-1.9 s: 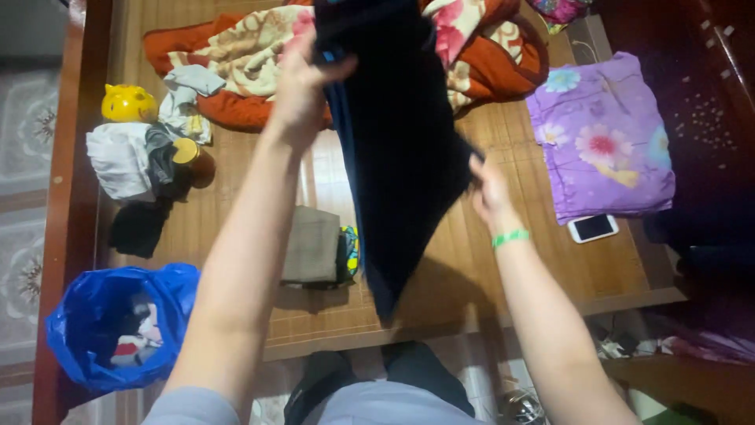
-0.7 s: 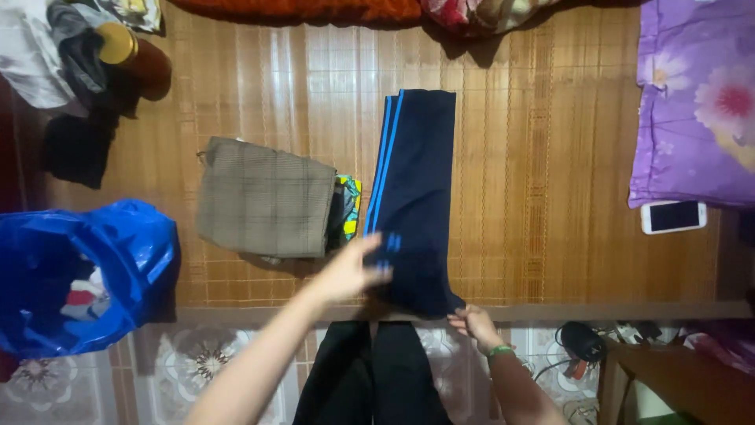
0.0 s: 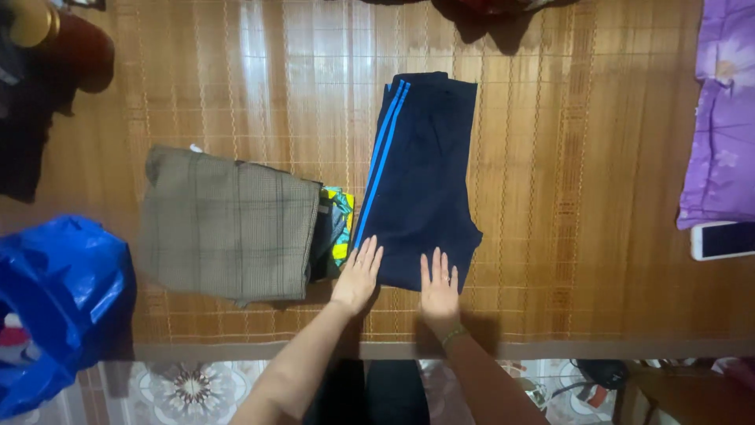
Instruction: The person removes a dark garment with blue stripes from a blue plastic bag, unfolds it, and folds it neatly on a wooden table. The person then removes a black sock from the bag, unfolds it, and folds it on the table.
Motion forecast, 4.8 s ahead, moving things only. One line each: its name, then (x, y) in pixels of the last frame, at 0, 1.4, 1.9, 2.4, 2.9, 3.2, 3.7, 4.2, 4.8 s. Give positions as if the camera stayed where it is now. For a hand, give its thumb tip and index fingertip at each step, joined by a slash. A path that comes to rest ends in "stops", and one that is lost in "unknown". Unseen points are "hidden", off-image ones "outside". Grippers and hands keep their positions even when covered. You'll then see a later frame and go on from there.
navy track pants with blue stripes: (419, 189) (403, 225) (399, 220) (388, 261) (401, 261) (396, 261) (287, 272) (191, 230) (185, 231)
stack of folded clothes with brown plaid garment: (236, 227) (236, 227) (236, 227) (236, 227) (236, 227) (236, 227) (236, 227) (236, 227) (216, 190)
left hand: (372, 273)/(382, 246) (371, 296)/(387, 266) (374, 263)/(385, 243) (370, 316)/(379, 287) (370, 241)/(345, 222) (378, 245)/(342, 230) (244, 251)/(229, 239) (158, 188)/(149, 186) (148, 199)/(147, 188)
right hand: (428, 292)/(423, 252) (406, 305)/(401, 266) (409, 299)/(401, 250) (428, 315)/(416, 291) (435, 245)/(464, 225) (419, 260)/(440, 262) (364, 279)/(350, 261) (221, 222)/(268, 240) (248, 232)/(273, 240)

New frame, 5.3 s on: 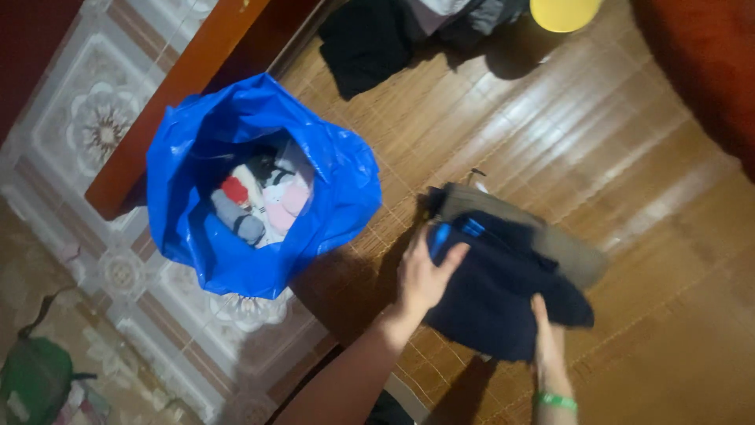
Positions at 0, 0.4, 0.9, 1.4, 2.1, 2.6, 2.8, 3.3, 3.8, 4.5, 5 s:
navy track pants with blue stripes: (501, 289) (406, 210) (415, 186) (451, 181) (431, 177) (392, 96) (390, 94) (369, 124) stops
stack of folded clothes with brown plaid garment: (513, 242) (407, 156) (409, 132) (465, 115) (496, 124) (435, 83) (440, 79) (463, 132) stops
black leggings: (366, 45) (366, 45) (366, 45) (366, 45) (398, 50) (364, 111) (365, 106) outside outside outside outside
left hand: (465, 250)/(440, 226) (346, 205)/(351, 212) (360, 204)/(362, 214) (415, 96)/(402, 58) (380, 74)/(385, 70) (370, 128)/(386, 91) (367, 122)/(384, 94) outside outside unknown
right hand: (535, 300)/(534, 303) (422, 188)/(464, 177) (419, 155)/(457, 150) (467, 202)/(507, 206) (449, 173)/(484, 177) (402, 131)/(462, 132) (407, 126)/(455, 131) (320, 239)/(319, 185) unknown

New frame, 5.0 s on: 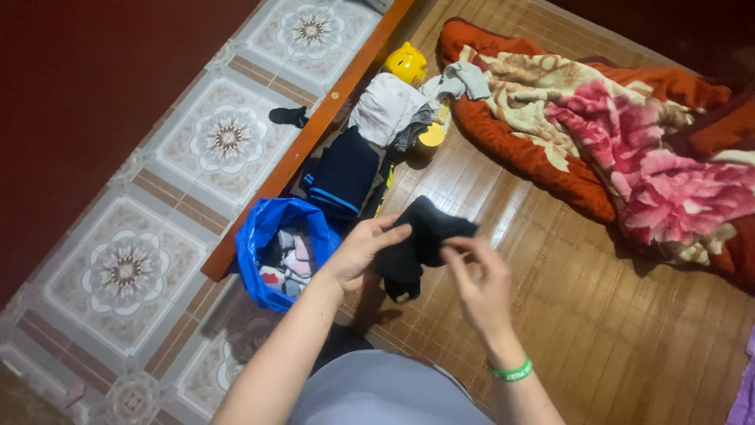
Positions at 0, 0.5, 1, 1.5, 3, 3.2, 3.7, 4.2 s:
black leggings: (415, 242) (424, 246) (428, 259) (428, 254) (428, 253) (439, 249) (424, 244) (432, 236)
left hand: (408, 231)/(415, 221) (432, 248)/(429, 236) (446, 258)/(447, 241) (404, 252)/(426, 224) (409, 235)/(425, 218) (431, 250)/(436, 222) (402, 221)/(415, 205) (404, 218)/(419, 207)
right hand: (439, 253)/(440, 241) (438, 246)/(443, 230) (436, 261)/(439, 231) (441, 265)/(439, 226) (414, 269)/(421, 254) (441, 262)/(446, 230) (413, 261)/(423, 241) (411, 271)/(416, 256)

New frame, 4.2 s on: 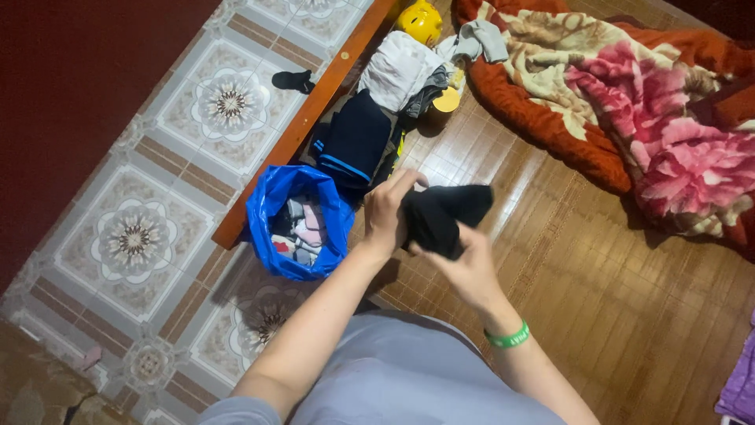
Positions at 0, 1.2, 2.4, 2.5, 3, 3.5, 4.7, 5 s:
black leggings: (441, 216) (434, 212) (441, 211) (441, 216) (457, 208) (429, 225) (427, 225) (435, 230)
left hand: (411, 198)/(427, 186) (439, 218)/(426, 144) (440, 226)/(442, 147) (423, 217)/(429, 157) (446, 212)/(446, 185) (410, 208)/(427, 179) (410, 225)/(422, 195) (417, 232)/(428, 204)
right hand: (419, 252)/(425, 237) (481, 197)/(464, 193) (458, 201)/(455, 189) (464, 199)/(461, 190) (464, 224)/(513, 177) (434, 235)/(449, 209) (420, 251)/(429, 222) (440, 238)/(438, 222)

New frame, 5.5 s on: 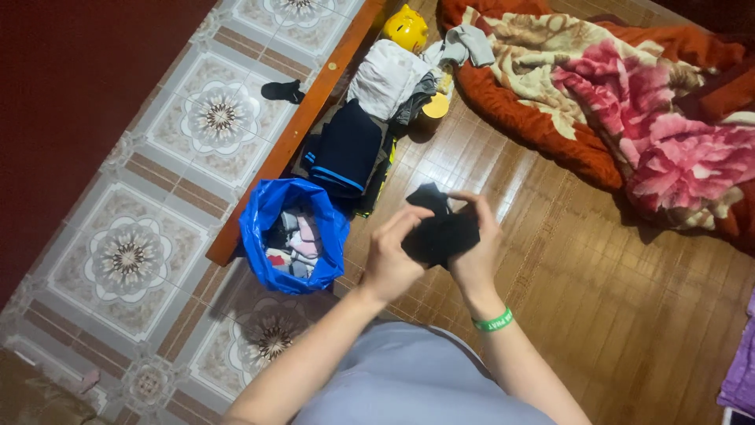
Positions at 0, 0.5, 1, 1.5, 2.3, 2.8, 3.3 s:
black leggings: (439, 230) (431, 228) (425, 217) (460, 222) (395, 238) (417, 213) (435, 195)
left hand: (437, 246)/(435, 231) (408, 237)/(415, 195) (431, 230)/(404, 153) (317, 186)/(305, 167) (428, 231)/(416, 238) (354, 214)/(354, 202) (358, 175)/(345, 166)
right hand: (444, 215)/(445, 203) (444, 239)/(444, 236) (470, 203)/(457, 203) (695, 213)/(691, 207) (436, 209)/(430, 180) (478, 203)/(466, 209) (507, 188)/(523, 180)

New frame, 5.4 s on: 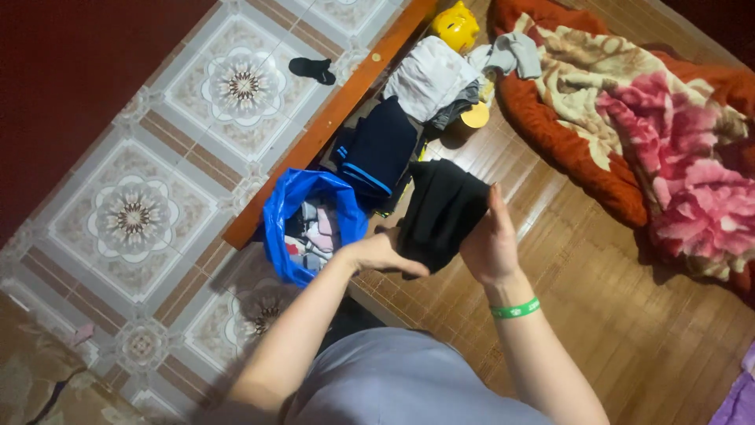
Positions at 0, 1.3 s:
black leggings: (441, 213) (376, 170)
left hand: (417, 271)/(419, 245) (362, 191)/(366, 166)
right hand: (499, 180)/(451, 171) (373, 211)/(368, 178)

